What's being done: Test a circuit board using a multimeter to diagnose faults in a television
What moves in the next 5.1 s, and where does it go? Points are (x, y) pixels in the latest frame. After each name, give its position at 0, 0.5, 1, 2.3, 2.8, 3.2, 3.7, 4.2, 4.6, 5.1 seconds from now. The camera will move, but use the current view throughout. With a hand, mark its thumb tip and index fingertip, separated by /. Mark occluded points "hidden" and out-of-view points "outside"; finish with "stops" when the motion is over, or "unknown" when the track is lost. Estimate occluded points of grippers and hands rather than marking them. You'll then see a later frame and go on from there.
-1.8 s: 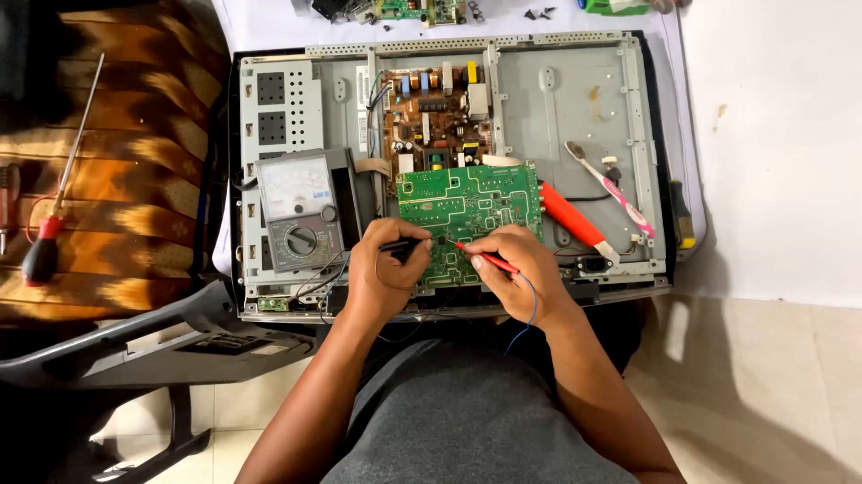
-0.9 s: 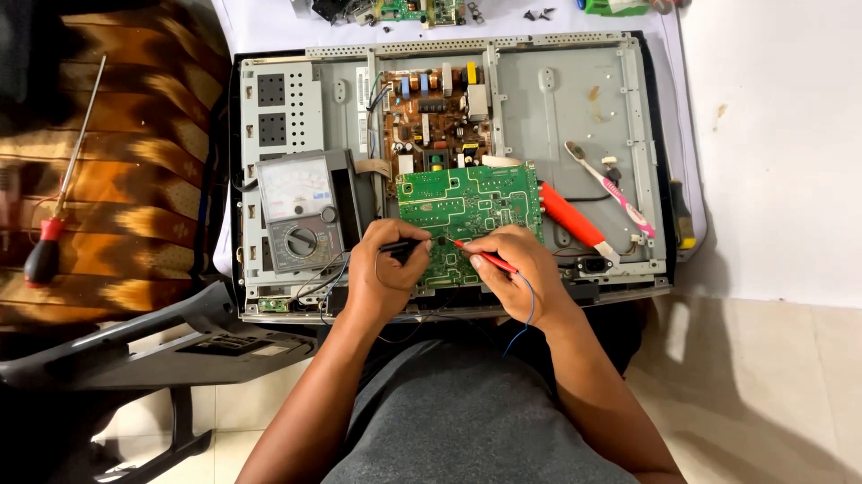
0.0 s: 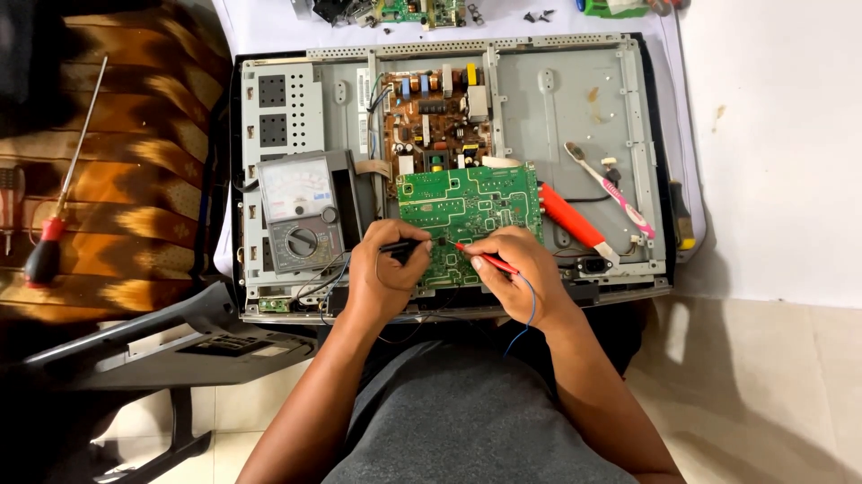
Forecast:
red multimeter probe: (488, 257) (486, 257) (496, 257) hidden hidden hidden (501, 251) (505, 249) (500, 249) (495, 249)
black multimeter probe: (401, 245) (401, 246) (400, 246) (406, 235) (404, 237) (414, 227) (410, 243) stops
left hand: (423, 240)/(423, 234) (425, 237)/(423, 233) (424, 240)/(422, 234) (420, 238)/(426, 232) (420, 236)/(422, 231) (433, 228)/(435, 216) (434, 248)/(433, 239) (429, 242)/(429, 231) stops

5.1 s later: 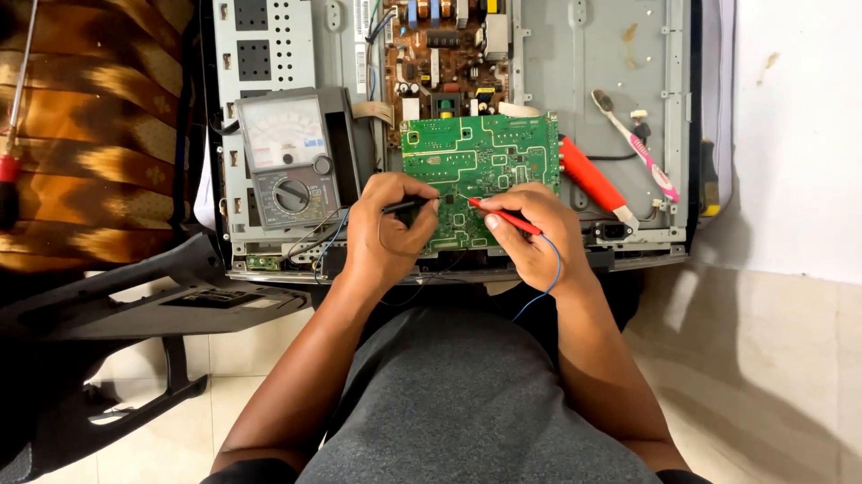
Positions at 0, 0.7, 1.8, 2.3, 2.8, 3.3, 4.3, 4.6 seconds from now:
red multimeter probe: (506, 216) (502, 218) (505, 219) (502, 220) (503, 221) (505, 218) (529, 218) (525, 210)
right hand: (488, 216)/(485, 203) (483, 219)/(480, 206) (485, 219)/(481, 206) (484, 221)/(481, 208) (486, 222)/(483, 211) (489, 222)/(484, 210) (510, 219)/(509, 205) (508, 211)/(504, 195)

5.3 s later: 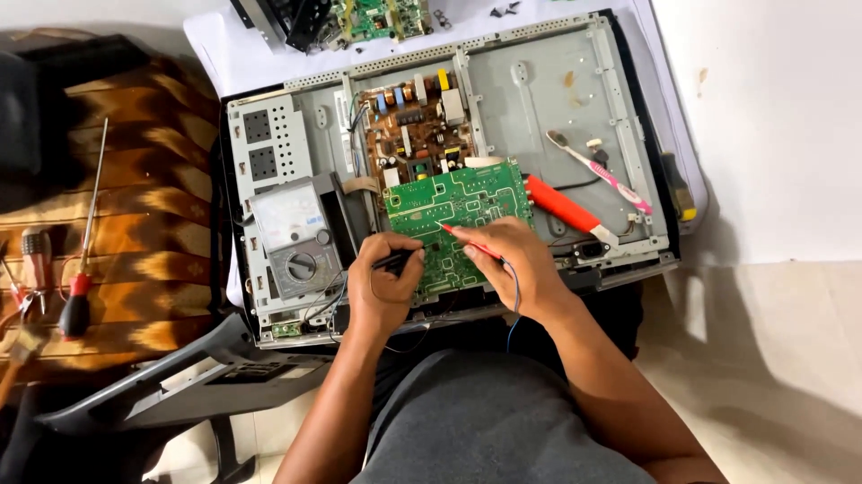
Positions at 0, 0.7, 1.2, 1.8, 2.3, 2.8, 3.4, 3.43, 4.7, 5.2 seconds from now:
red multimeter probe: (474, 243) (479, 241) (484, 235) (494, 244) (486, 244) stops
right hand: (468, 249)/(454, 232) (473, 244)/(461, 232) (477, 241)/(464, 229) (480, 244)/(476, 235) (472, 244)/(466, 234) stops

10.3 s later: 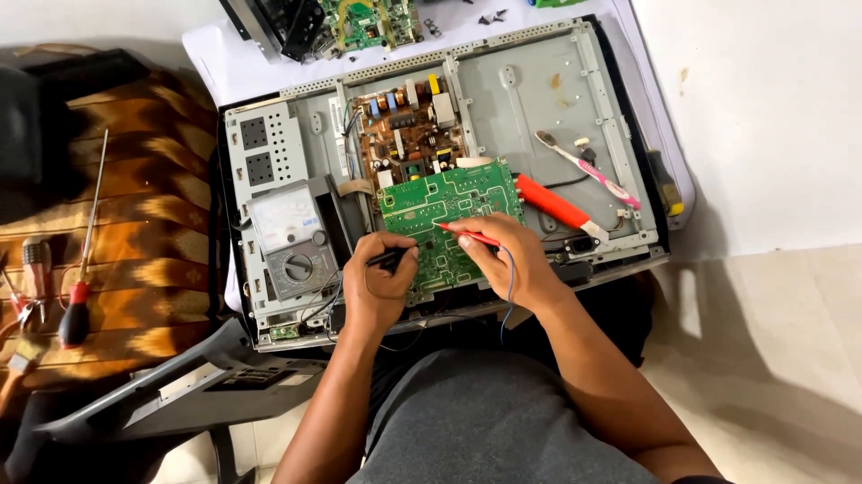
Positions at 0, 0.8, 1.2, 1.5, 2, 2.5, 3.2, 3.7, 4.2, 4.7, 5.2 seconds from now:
red multimeter probe: (470, 234) (473, 231) (475, 245) stops
right hand: (460, 239)/(450, 227) (466, 233)/(454, 222) (463, 247)/(456, 236) (460, 249)/(450, 239) (460, 252)/(450, 241) (461, 253)/(451, 243) (462, 255)/(454, 246) (462, 259)/(453, 252) (462, 254)/(451, 244) stops

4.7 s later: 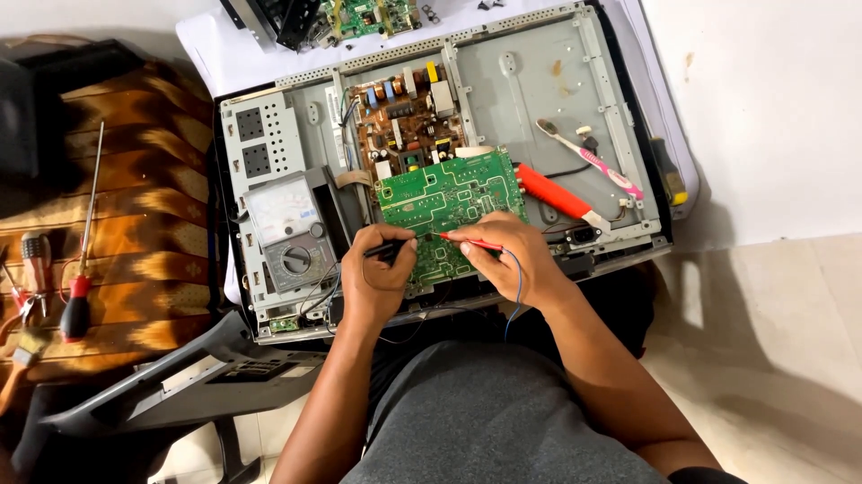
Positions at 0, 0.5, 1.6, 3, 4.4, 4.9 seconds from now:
right hand: (462, 246)/(452, 236) (464, 245)/(454, 235) (463, 230)/(450, 217) (468, 228)/(456, 218) (468, 234)/(458, 225) (469, 233)/(459, 225)

